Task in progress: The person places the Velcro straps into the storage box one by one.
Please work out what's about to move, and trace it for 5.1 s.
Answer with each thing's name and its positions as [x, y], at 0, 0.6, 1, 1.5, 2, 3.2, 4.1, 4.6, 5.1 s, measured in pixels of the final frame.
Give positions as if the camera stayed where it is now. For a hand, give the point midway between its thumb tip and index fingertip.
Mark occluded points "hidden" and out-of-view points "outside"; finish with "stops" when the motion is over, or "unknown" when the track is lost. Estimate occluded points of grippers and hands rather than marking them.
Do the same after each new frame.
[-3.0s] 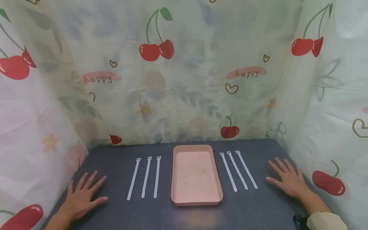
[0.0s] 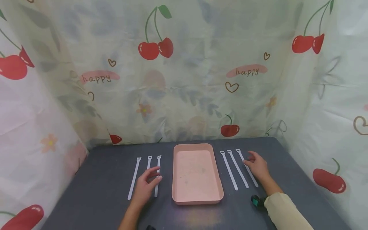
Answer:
white Velcro strap: [247, 167] [247, 168] [247, 167] [247, 167] [246, 164] [224, 159] [204, 162] [197, 167] [195, 169]
left hand: [161, 169] [171, 170] [175, 175] stops
right hand: [244, 155] [245, 158] [243, 158] [241, 159] [239, 152] [217, 143] [199, 148] [194, 153] [193, 157]

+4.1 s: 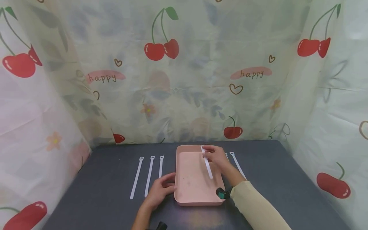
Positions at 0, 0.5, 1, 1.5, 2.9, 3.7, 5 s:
white Velcro strap: [207, 163] [200, 168] [197, 170] [195, 172] [185, 173] [181, 174] [181, 175]
right hand: [202, 149] [197, 154] [196, 158] [194, 161] [187, 164] [183, 165] [196, 155]

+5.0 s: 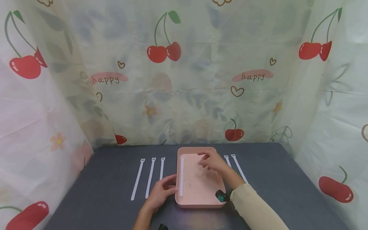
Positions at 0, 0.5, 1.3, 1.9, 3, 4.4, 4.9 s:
white Velcro strap: [241, 173] [241, 173] [241, 173] [241, 173] [241, 173] [243, 175] [246, 180]
right hand: [197, 157] [210, 154] [222, 161] [228, 164] [237, 165] stops

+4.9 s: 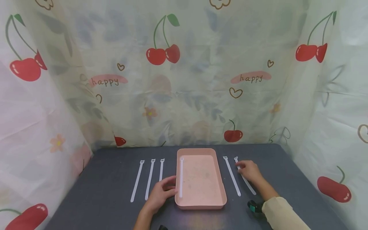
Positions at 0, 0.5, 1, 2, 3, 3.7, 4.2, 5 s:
white Velcro strap: [244, 177] [242, 175] [237, 170] [220, 170] [206, 173] [200, 173] [198, 174] [198, 175]
right hand: [236, 166] [232, 161] [226, 156] [210, 156] [199, 157] [197, 158] [197, 161] [197, 164]

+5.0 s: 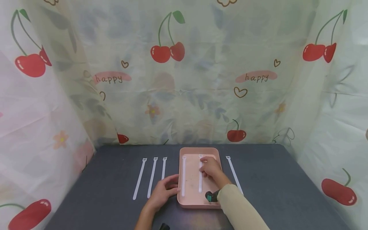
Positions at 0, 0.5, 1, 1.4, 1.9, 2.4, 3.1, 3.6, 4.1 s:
white Velcro strap: [201, 174] [198, 175] [192, 176] [190, 176] stops
right hand: [200, 163] [197, 163] [191, 165] [189, 165] [188, 165] [192, 162] [200, 152] [212, 152] [224, 157]

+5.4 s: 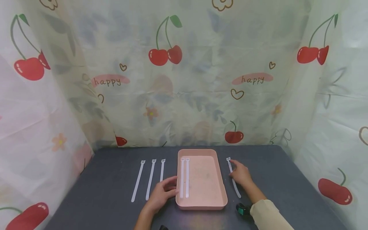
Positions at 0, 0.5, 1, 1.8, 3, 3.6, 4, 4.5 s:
white Velcro strap: [233, 178] [234, 180] [234, 180] [226, 174] [203, 170] [198, 172] [197, 174] [195, 176]
right hand: [229, 166] [228, 168] [226, 164] [219, 157] [200, 157] [199, 161] [198, 162] [197, 164]

